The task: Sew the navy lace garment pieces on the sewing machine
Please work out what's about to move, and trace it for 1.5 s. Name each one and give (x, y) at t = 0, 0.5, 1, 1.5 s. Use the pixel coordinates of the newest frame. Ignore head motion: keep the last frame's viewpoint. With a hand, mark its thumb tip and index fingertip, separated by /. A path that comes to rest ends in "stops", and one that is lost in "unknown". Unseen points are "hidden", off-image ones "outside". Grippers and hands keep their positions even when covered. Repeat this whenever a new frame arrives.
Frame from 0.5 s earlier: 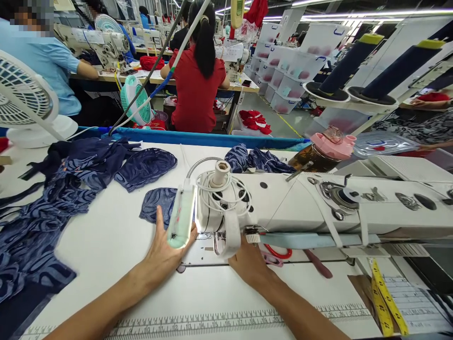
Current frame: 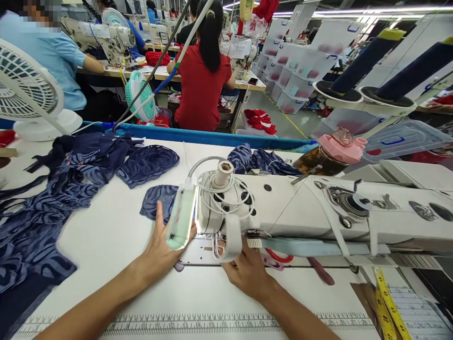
right hand: (229, 249)/(221, 250) (233, 243)/(222, 240) (234, 239)/(224, 242) (231, 245)/(226, 254)

